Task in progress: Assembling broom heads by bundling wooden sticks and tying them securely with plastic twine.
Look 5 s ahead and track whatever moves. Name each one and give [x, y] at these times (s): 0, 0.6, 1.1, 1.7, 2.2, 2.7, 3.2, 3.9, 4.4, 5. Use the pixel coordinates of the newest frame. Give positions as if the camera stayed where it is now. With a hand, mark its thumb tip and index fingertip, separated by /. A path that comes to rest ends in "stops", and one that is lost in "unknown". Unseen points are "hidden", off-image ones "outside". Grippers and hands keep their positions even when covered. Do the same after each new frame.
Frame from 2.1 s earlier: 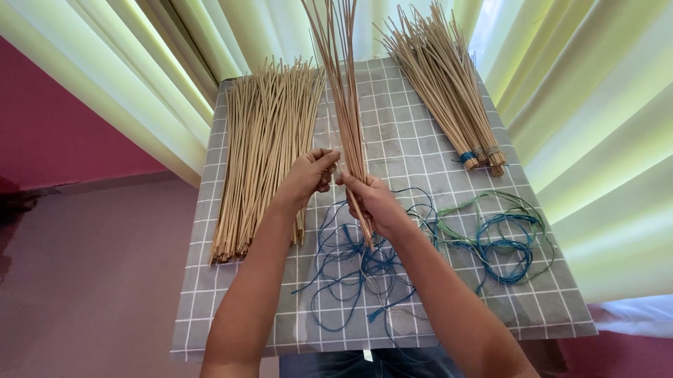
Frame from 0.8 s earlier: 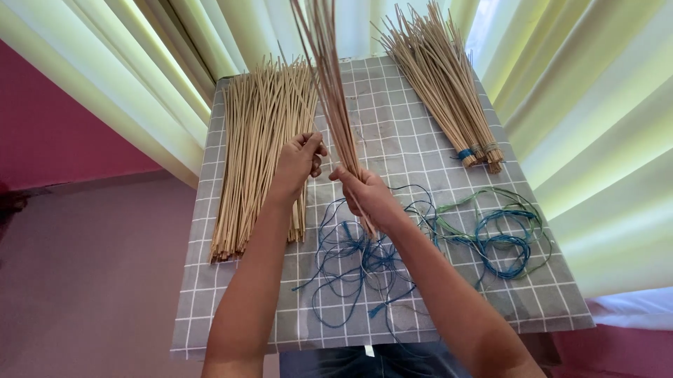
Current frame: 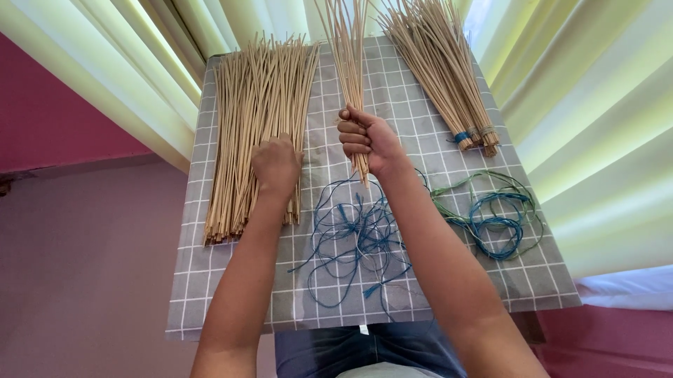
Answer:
untied bundle of wooden sticks: [352, 79] [349, 82] [360, 72] [370, 73] [336, 82] [365, 80] [355, 78] stops
thin wooden stick: hidden hidden hidden [310, 145] [316, 86] [341, 73] hidden hidden hidden hidden
left hand: [299, 153]/[283, 150] [290, 155]/[283, 157] [284, 142]/[283, 151] [309, 135]/[308, 142] [326, 108]/[325, 112] [295, 140]/[283, 149] [315, 117]/[315, 128] [252, 133]/[242, 138] [251, 133]/[246, 136] [282, 98]/[282, 105]
right hand: [350, 103]/[348, 111] [350, 103]/[346, 109] [363, 82]/[363, 86] [370, 83]/[370, 90] [328, 123]/[336, 138] [354, 115]/[355, 129] [350, 116]/[346, 133] [351, 123]/[349, 135] stops

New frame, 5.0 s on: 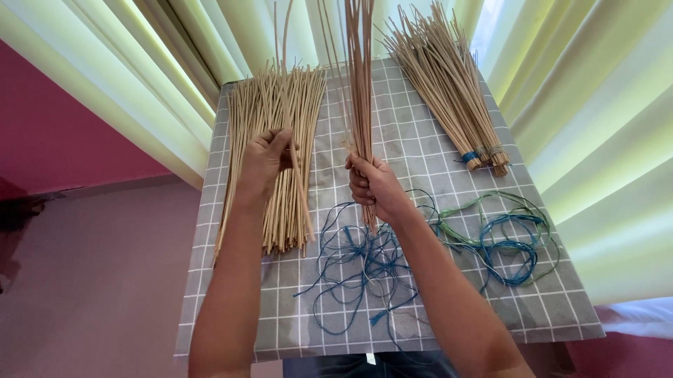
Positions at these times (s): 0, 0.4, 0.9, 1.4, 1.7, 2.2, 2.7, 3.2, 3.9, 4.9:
untied bundle of wooden sticks: [362, 110] [342, 113] [360, 131] [364, 127] [362, 128] [364, 119] [333, 114] [350, 116] [333, 114] [352, 114]
thin wooden stick: [288, 121] [318, 127] hidden hidden hidden hidden hidden hidden hidden hidden
left hand: [289, 131]/[289, 136] [320, 137]/[320, 141] [302, 137]/[303, 141] [263, 174]/[258, 177] [278, 177]/[269, 180] [268, 157]/[269, 164] [299, 146]/[300, 153] [272, 159]/[268, 163] [311, 141]/[315, 150] [256, 153]/[256, 155]
right hand: [354, 154]/[351, 165] [339, 168]/[349, 177] [351, 160]/[348, 171] [355, 159]/[348, 167] [355, 159]/[349, 169] [356, 158]/[350, 168] [336, 169]/[337, 184] [340, 167]/[343, 178] [333, 169]/[339, 183] [346, 158]/[341, 173]

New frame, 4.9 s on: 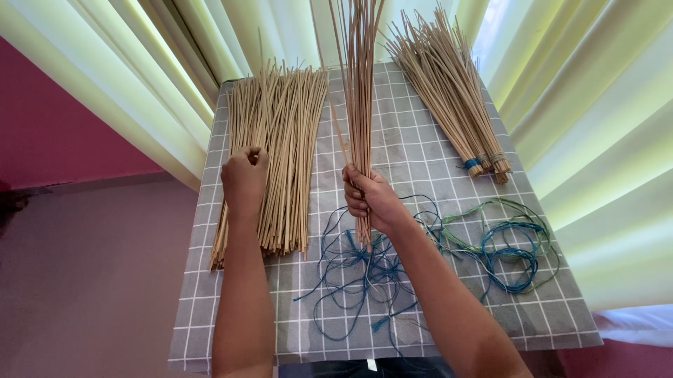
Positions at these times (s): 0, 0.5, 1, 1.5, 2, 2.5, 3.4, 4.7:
untied bundle of wooden sticks: [359, 118] [340, 117] [356, 118] [363, 120] [345, 120] [358, 119] [361, 120] [367, 117]
thin wooden stick: [259, 131] [315, 135] hidden hidden hidden hidden hidden hidden
thin wooden stick: hidden hidden hidden [257, 124] [299, 126] hidden hidden hidden
left hand: [258, 154]/[258, 156] [318, 144]/[319, 148] [262, 166]/[257, 170] [252, 148]/[252, 152] [295, 133]/[299, 137] [325, 175]/[323, 173] [294, 186]/[294, 175] [339, 151]/[342, 155]
right hand: [351, 162]/[346, 177] [340, 172]/[344, 189] [348, 163]/[347, 180] [353, 161]/[346, 176] [343, 167]/[332, 179] [350, 165]/[352, 175] [353, 166]/[351, 176] [356, 159]/[351, 174]

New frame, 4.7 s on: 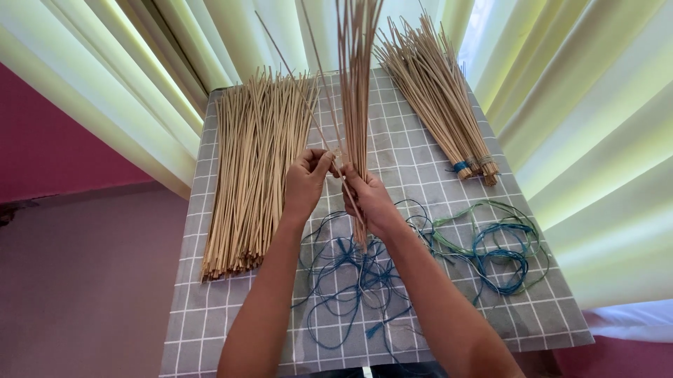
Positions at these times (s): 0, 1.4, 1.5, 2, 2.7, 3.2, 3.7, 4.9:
untied bundle of wooden sticks: [356, 121] [330, 122] [335, 123] [352, 124] [338, 124] [352, 123] [356, 124] [342, 126]
left hand: [330, 155]/[333, 159] [310, 149]/[312, 152] [294, 153]/[297, 160] [288, 176]/[281, 183] [311, 151]/[315, 160] [276, 178]/[266, 181] [265, 172]/[262, 178] [312, 153]/[316, 160]
right hand: [347, 162]/[342, 178] [330, 174]/[336, 191] [337, 173]/[338, 187] [341, 166]/[341, 182] [331, 174]/[336, 188] [337, 171]/[338, 180] [338, 169]/[338, 178] [334, 171]/[344, 187]

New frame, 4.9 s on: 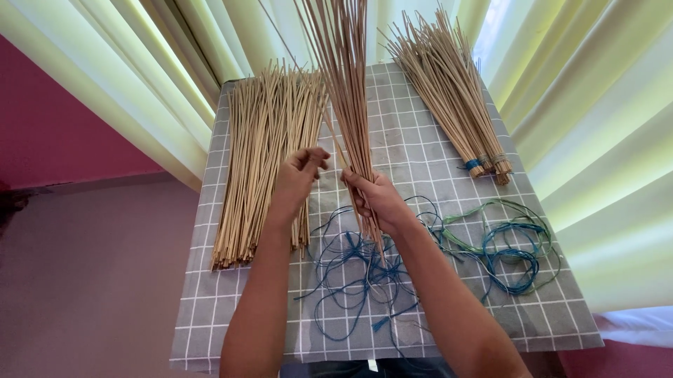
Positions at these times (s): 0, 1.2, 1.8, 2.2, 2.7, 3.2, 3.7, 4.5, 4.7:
untied bundle of wooden sticks: [353, 124] [345, 125] [369, 124] [361, 124] [366, 125] [368, 122] [368, 120] [347, 122] [356, 123]
left hand: [322, 151]/[326, 157] [328, 149]/[327, 153] [282, 175]/[281, 173] [280, 173]/[274, 176] [282, 171]/[281, 171] [284, 172]/[276, 172] [277, 171]/[271, 178] [294, 156]/[292, 165] [293, 177]/[281, 180]
right hand: [345, 169]/[353, 185] [337, 174]/[342, 188] [351, 164]/[351, 176] [347, 165]/[348, 175] [352, 162]/[351, 174] [353, 161]/[352, 170] [355, 163]/[353, 173] [340, 173]/[348, 187] [345, 171]/[346, 181]

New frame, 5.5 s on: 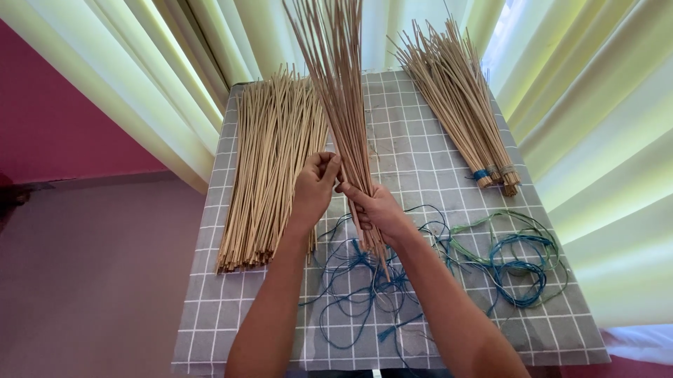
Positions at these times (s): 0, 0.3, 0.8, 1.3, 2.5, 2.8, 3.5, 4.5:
untied bundle of wooden sticks: [349, 131] [362, 133] [366, 135] [373, 135] [377, 134] [378, 133] [379, 134] [362, 134]
thin wooden stick: hidden hidden hidden hidden hidden hidden [250, 125] [346, 137]
left hand: [335, 156]/[339, 161] [260, 179]/[255, 182] [262, 192]/[259, 196] [256, 180]/[257, 184] [282, 191]/[269, 197] [264, 187]/[261, 193] [248, 172]/[255, 174] [354, 158]/[353, 159]
right hand: [345, 182]/[356, 200] [351, 178]/[354, 195] [353, 178]/[356, 193] [355, 176]/[355, 190] [359, 173]/[354, 186] [360, 173]/[355, 186] [362, 173]/[357, 183] [352, 178]/[354, 191]

